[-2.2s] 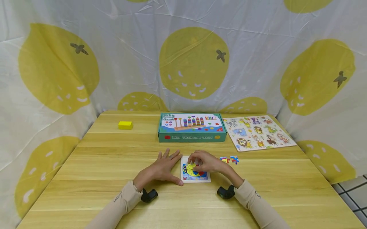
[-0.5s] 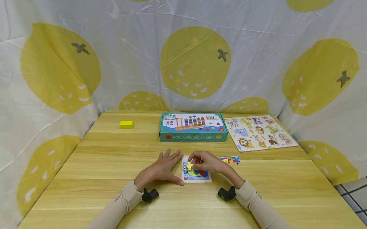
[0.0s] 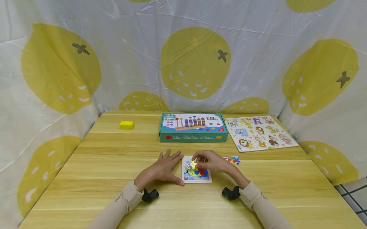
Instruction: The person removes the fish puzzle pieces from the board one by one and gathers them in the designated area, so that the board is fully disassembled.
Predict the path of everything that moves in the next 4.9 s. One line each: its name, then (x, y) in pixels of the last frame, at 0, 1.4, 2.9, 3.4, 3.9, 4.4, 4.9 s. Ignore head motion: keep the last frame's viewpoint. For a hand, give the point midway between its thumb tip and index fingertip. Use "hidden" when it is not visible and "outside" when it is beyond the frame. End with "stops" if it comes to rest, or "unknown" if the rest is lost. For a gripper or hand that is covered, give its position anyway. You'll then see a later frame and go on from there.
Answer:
yellow and blue fish-eye puzzle piece: (192, 165) (217, 171) stops
right hand: (190, 164) (217, 171) (218, 171) (218, 171) (218, 171) (214, 167) (198, 161)

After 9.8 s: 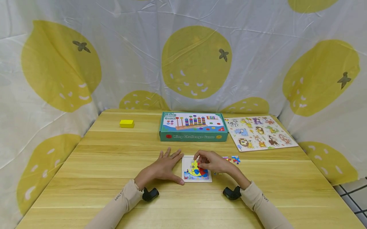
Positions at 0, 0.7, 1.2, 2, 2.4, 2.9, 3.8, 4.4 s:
mostly yellow center puzzle piece: (196, 167) (195, 167) (196, 166) (206, 166) (213, 166) (218, 167) (225, 168) (229, 169)
right hand: (192, 164) (192, 164) (193, 163) (204, 163) (210, 164) (216, 164) (224, 166) (226, 167)

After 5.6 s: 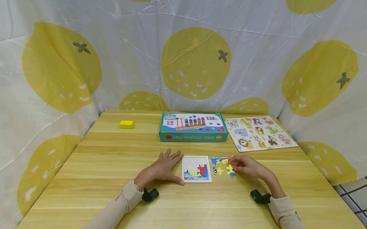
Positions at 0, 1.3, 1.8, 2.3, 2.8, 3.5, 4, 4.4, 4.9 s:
right hand: (228, 167) (227, 168) (226, 167) (213, 161) (199, 165) (199, 168) stops

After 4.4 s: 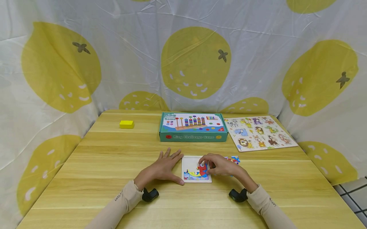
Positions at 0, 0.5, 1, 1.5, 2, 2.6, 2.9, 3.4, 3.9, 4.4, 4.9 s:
mostly red fish-tail puzzle piece: (202, 168) (203, 168) (204, 166) (206, 164) (213, 163) (219, 164) (225, 165) (230, 167) (236, 167) (240, 168) (241, 169)
right hand: (199, 170) (199, 169) (200, 165) (203, 165) (210, 164) (217, 164) (222, 166) (228, 168) (233, 169) (238, 170) (239, 171)

